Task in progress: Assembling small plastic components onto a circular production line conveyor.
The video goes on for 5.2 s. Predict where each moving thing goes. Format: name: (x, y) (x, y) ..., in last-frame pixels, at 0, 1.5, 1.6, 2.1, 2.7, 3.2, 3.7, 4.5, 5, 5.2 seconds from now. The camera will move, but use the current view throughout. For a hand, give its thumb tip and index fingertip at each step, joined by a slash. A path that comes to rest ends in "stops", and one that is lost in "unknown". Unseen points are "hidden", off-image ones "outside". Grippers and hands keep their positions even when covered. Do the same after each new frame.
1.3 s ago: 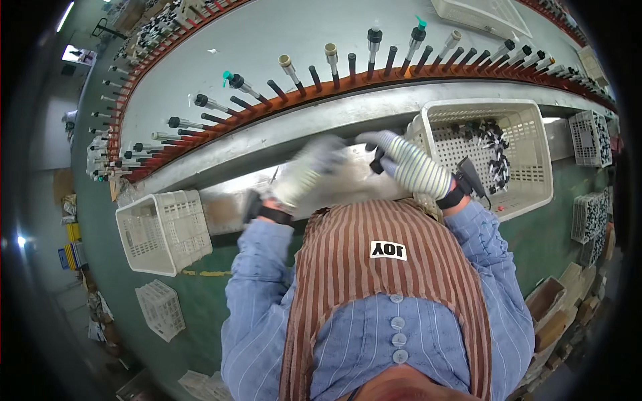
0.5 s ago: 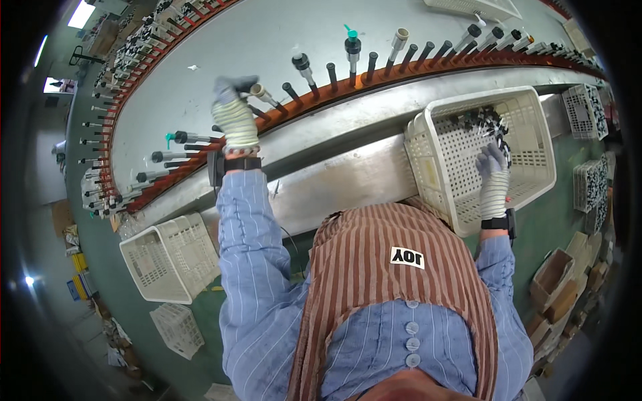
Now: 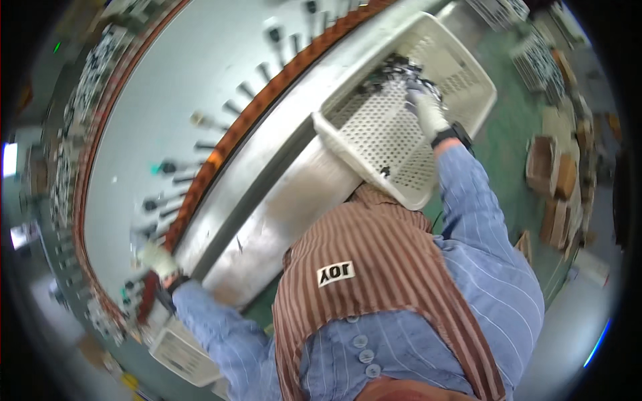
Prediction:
black and white pump head: hidden (284, 177) (301, 194) (213, 190) (201, 85) (170, 138) (170, 138) (170, 138) (170, 138) hidden
black and white pump head: hidden hidden hidden hidden hidden (372, 99) (386, 118) outside (274, 22) (255, 50)
black and white pump head: hidden hidden hidden hidden hidden hidden hidden (381, 133) (375, 124) (370, 116)
left hand: (146, 255)/(135, 245) (323, 166)/(288, 143) (328, 188)/(313, 167) (221, 174)/(236, 177) (197, 86)/(214, 93) (189, 141)/(182, 139) (377, 164)/(378, 144) (248, 52)/(258, 63) (214, 90)/(229, 98) (207, 108)/(220, 120)
right hand: (404, 90)/(401, 86) (340, 173)/(342, 180) (336, 185)/(339, 189) (323, 196)/(322, 203) (351, 178)/(351, 187) (351, 121)/(340, 128) (356, 132)/(353, 141) (368, 110)/(362, 122) (361, 101)/(357, 114) (356, 92)/(352, 107)

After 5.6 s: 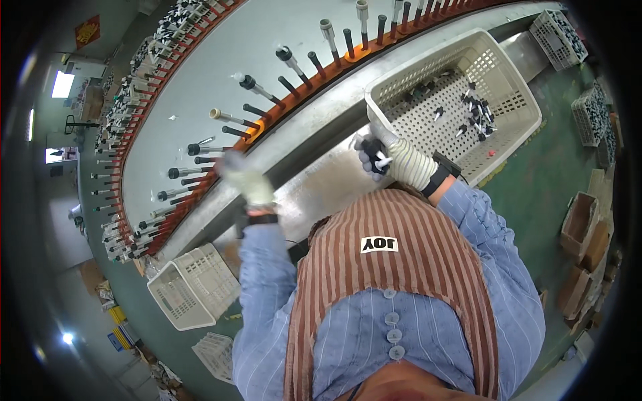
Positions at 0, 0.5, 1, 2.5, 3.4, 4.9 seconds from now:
black and white pump head: (369, 147) (330, 134) (244, 85) (169, 180) hidden hidden
black and white pump head: (381, 164) (377, 185) (380, 174) (339, 174) (198, 141) (192, 158)
left hand: (248, 153)/(243, 151) (329, 120)/(343, 124) (225, 77)/(247, 80) (318, 157)/(336, 167) (213, 156)/(207, 149) (285, 168)/(288, 165)
right hand: (375, 122)/(360, 149) (374, 150)/(361, 171) (378, 144)/(364, 160) (350, 155)/(340, 146) (451, 125)/(448, 113) (421, 144)/(412, 134)

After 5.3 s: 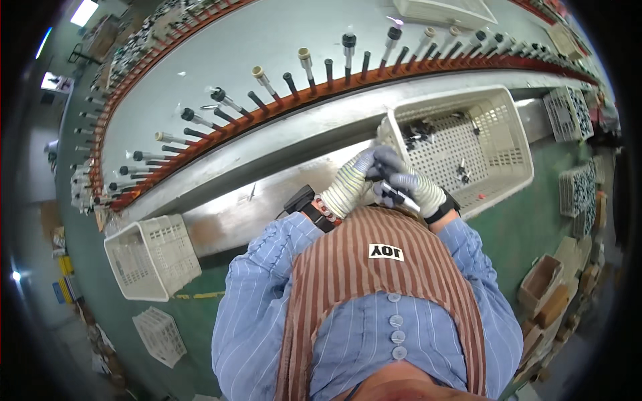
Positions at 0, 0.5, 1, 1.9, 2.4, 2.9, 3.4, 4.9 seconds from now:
black and white pump head: (377, 170) (343, 204) (186, 104) (141, 158) (141, 158) (141, 158) hidden hidden
black and white pump head: hidden hidden hidden (321, 189) (302, 209) (184, 121) (150, 159) hidden
black and white pump head: (399, 198) (360, 210) (344, 216) (340, 205) (318, 228) (333, 220) (329, 188) (193, 124)
left hand: (368, 150)/(389, 160) (340, 188)/(354, 190) (173, 94)/(185, 95) (153, 155)/(155, 154) (318, 212)/(302, 174) (174, 112)/(189, 110) (172, 165)/(154, 162) (182, 117)/(194, 121)
right hand: (395, 178)/(373, 159) (357, 222)/(346, 178) (342, 229)/(326, 202) (332, 185)/(324, 174) (309, 196)/(296, 201) (330, 201)/(327, 209) (341, 160)/(322, 165) (418, 165)/(419, 155)

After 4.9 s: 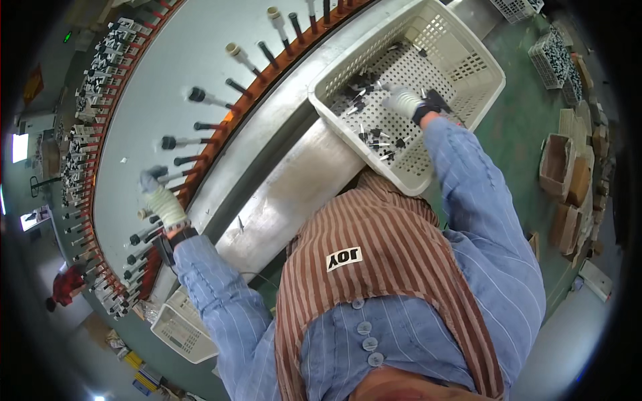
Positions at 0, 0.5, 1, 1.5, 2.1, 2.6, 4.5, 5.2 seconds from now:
black and white pump head: hidden hidden (379, 69) (210, 103) (179, 150) (174, 158) hidden hidden
black and white pump head: hidden hidden (393, 67) (376, 92) (342, 108) (362, 143) (166, 259) hidden
black and white pump head: hidden hidden hidden hidden hidden (394, 150) (355, 225) (188, 205)
black and white pump head: hidden hidden hidden hidden hidden hidden (357, 187) (353, 162)
left hand: (146, 172)/(159, 169) (234, 197)/(222, 192) (321, 110)/(326, 105) (205, 91)/(224, 88) (173, 142)/(190, 142) (295, 166)/(289, 164) (351, 202)/(356, 188) (184, 180)/(196, 183)
right hand: (386, 101)/(384, 91) (368, 128)/(354, 121) (386, 83)/(375, 75) (372, 107)/(368, 93) (365, 114)/(359, 101) (361, 132)/(347, 125) (355, 183)/(356, 176) (351, 156)/(345, 160)

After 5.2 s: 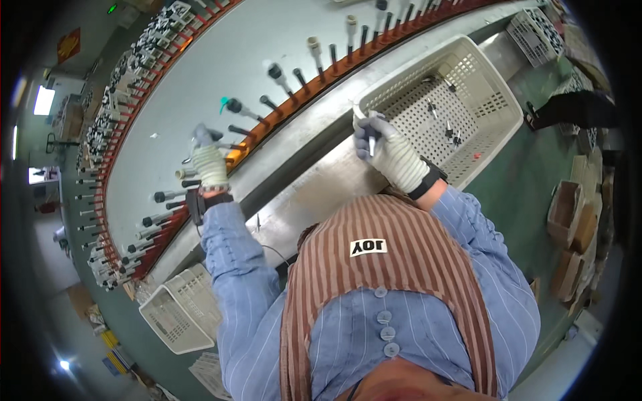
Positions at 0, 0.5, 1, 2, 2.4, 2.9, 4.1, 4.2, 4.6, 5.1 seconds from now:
black and white pump head: (206, 139) (178, 195) (178, 195) hidden hidden hidden hidden hidden hidden hidden
black and white pump head: (371, 138) (346, 173) (241, 81) (168, 179) (168, 193) (168, 193) hidden hidden hidden hidden
black and white pump head: hidden hidden hidden (432, 116) (401, 116) (246, 191) (171, 235) (159, 308) stops
black and white pump head: hidden hidden hidden hidden hidden (381, 174) (379, 202) (377, 216) (319, 271) (212, 159)
left hand: (205, 127)/(216, 135) (346, 174)/(362, 165) (222, 85)/(244, 85) (171, 162)/(181, 169) (220, 193)/(214, 191) (295, 129)/(298, 123) (185, 177)/(183, 171) (204, 201)/(193, 195) (333, 249)/(336, 234) (206, 132)/(223, 131)
right hand: (371, 122)/(364, 126) (357, 187)/(347, 178) (415, 169)/(407, 156) (427, 127)/(434, 125) (395, 125)/(396, 114) (369, 169)/(366, 157) (373, 192)/(373, 180) (383, 190)/(373, 185) (321, 250)/(314, 239) (435, 207)/(422, 192)

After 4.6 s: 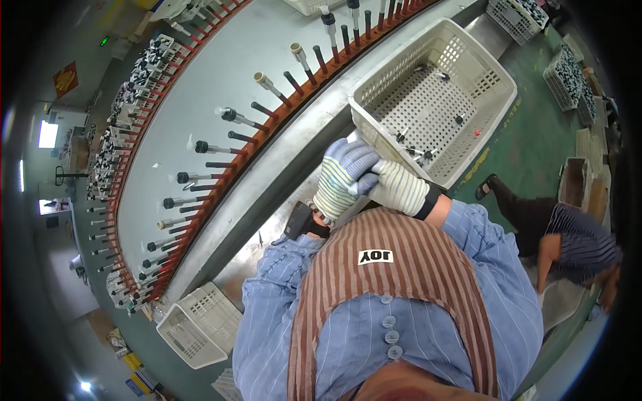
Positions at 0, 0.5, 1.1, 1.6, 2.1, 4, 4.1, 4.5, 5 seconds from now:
black and white pump head: (363, 166) (256, 85) (202, 170) (182, 220) (182, 220) hidden hidden hidden hidden
black pump head with green nozzle: hidden hidden (394, 175) (373, 177) (226, 216) (169, 360) (169, 360) (169, 360) hidden
black and white pump head: hidden hidden hidden hidden hidden (315, 257) (318, 244) (241, 215) (188, 228)
left hand: (370, 167)/(370, 151) (248, 78)/(259, 85) (185, 168)/(202, 165) (342, 175)/(333, 152) (260, 137)/(275, 132) (327, 253)/(326, 236) (326, 249)/(328, 234) (224, 201)/(232, 192) (191, 236)/(194, 231)
right hand: (358, 170)/(349, 164) (450, 129)/(435, 124) (387, 154)/(391, 152) (376, 165)/(360, 149) (370, 200)/(372, 173) (307, 261)/(300, 247) (307, 270)/(297, 248) (360, 242)/(358, 218) (461, 167)/(453, 156)

